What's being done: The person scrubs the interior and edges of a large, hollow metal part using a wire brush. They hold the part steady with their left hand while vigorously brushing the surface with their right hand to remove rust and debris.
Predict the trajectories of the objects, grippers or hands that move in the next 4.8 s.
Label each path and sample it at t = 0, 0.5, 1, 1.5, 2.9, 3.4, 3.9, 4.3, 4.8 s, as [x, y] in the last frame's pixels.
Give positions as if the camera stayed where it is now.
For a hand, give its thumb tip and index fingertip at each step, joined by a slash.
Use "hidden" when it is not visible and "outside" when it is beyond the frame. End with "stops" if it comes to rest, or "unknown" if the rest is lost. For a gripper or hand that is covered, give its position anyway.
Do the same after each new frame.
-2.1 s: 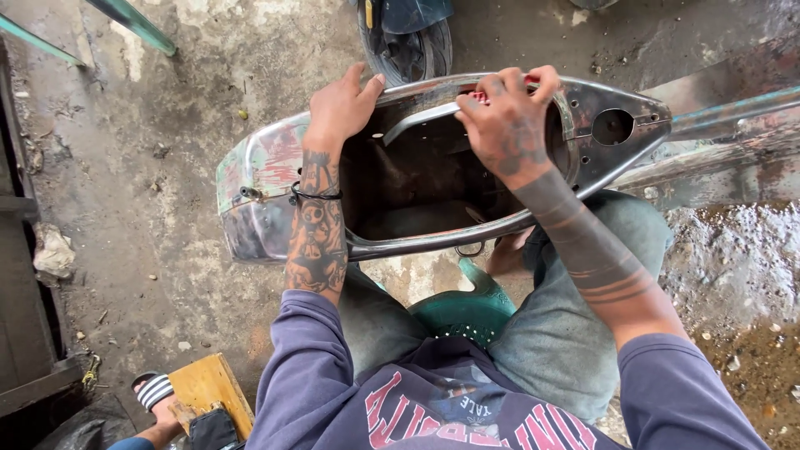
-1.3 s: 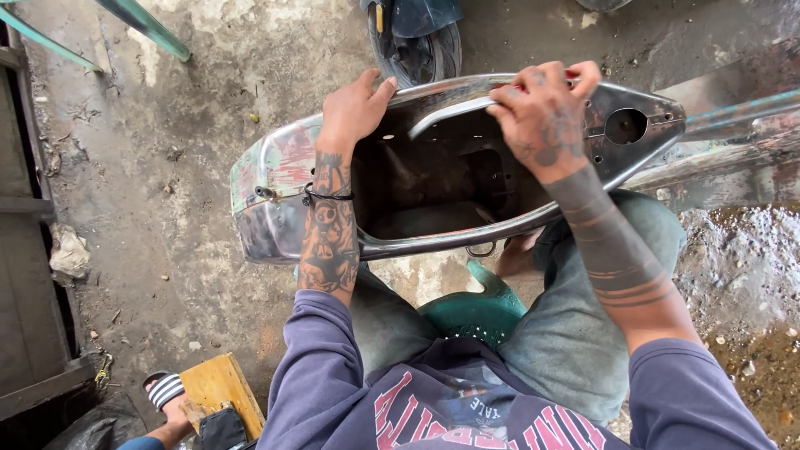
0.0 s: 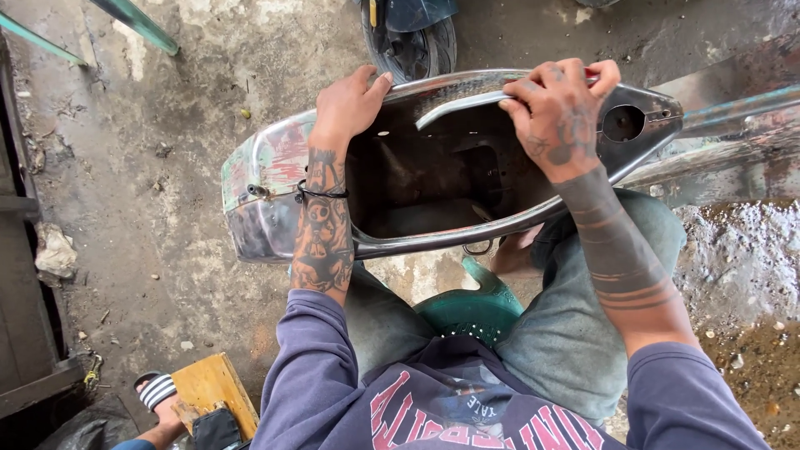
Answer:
wire brush with red handle: [492, 96] [482, 95] [471, 96] [465, 99] [507, 93] [496, 94] [484, 95] [506, 93] [508, 91]
right hand: [497, 93]/[506, 90] [488, 93]/[496, 92] [478, 95]/[485, 93] [474, 99]/[483, 93] [513, 97]/[528, 91] [502, 99]/[515, 93] [489, 100]/[501, 93] [510, 97]/[525, 91] [513, 96]/[528, 90]

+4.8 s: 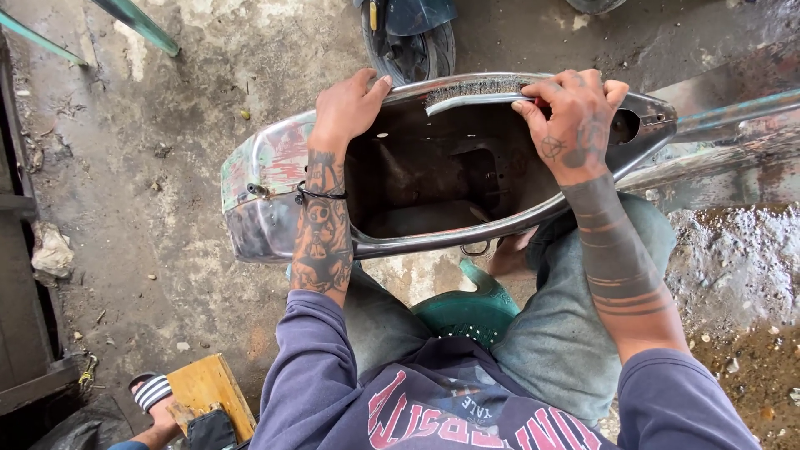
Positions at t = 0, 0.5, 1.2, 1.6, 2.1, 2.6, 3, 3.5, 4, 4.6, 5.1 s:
wire brush with red handle: [505, 96] [511, 96] [533, 97] [479, 105] [492, 103] [503, 103] [488, 101] [467, 104] [677, 29] [682, 40] [686, 39]
left hand: [387, 77]/[374, 74] [387, 78]/[375, 75] [388, 79]/[375, 75] [388, 79]/[376, 74] [387, 79]/[375, 73] [388, 79]/[376, 75] [388, 79]/[377, 76] [389, 79]/[377, 74] [417, 92]/[397, 73] [493, 86]/[443, 74] [553, 92]/[494, 54]
right hand: [510, 101]/[525, 96] [516, 100]/[530, 94] [540, 103]/[553, 95] [482, 108]/[494, 102] [494, 105]/[509, 98] [503, 107]/[520, 99] [490, 105]/[505, 97] [471, 105]/[485, 97] [686, 55]/[694, 50] [688, 62]/[696, 57] [694, 59]/[696, 58]

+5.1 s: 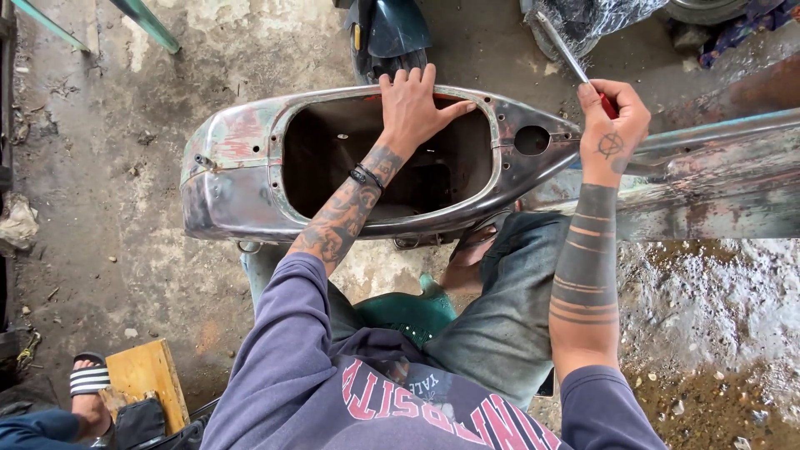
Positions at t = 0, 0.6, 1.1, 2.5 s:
wire brush with red handle: [578, 67] [599, 76] [512, 142] [525, 134]
large hollow metal scooter body: [375, 162] [362, 164] [357, 166] [367, 165]
left hand: [478, 106]/[433, 70] [476, 107]/[459, 84] [380, 96]/[347, 105] [370, 84]/[357, 83]
right hand: [583, 85]/[586, 85] [601, 87]/[597, 103] [522, 103]/[537, 135] [545, 90]/[556, 120]

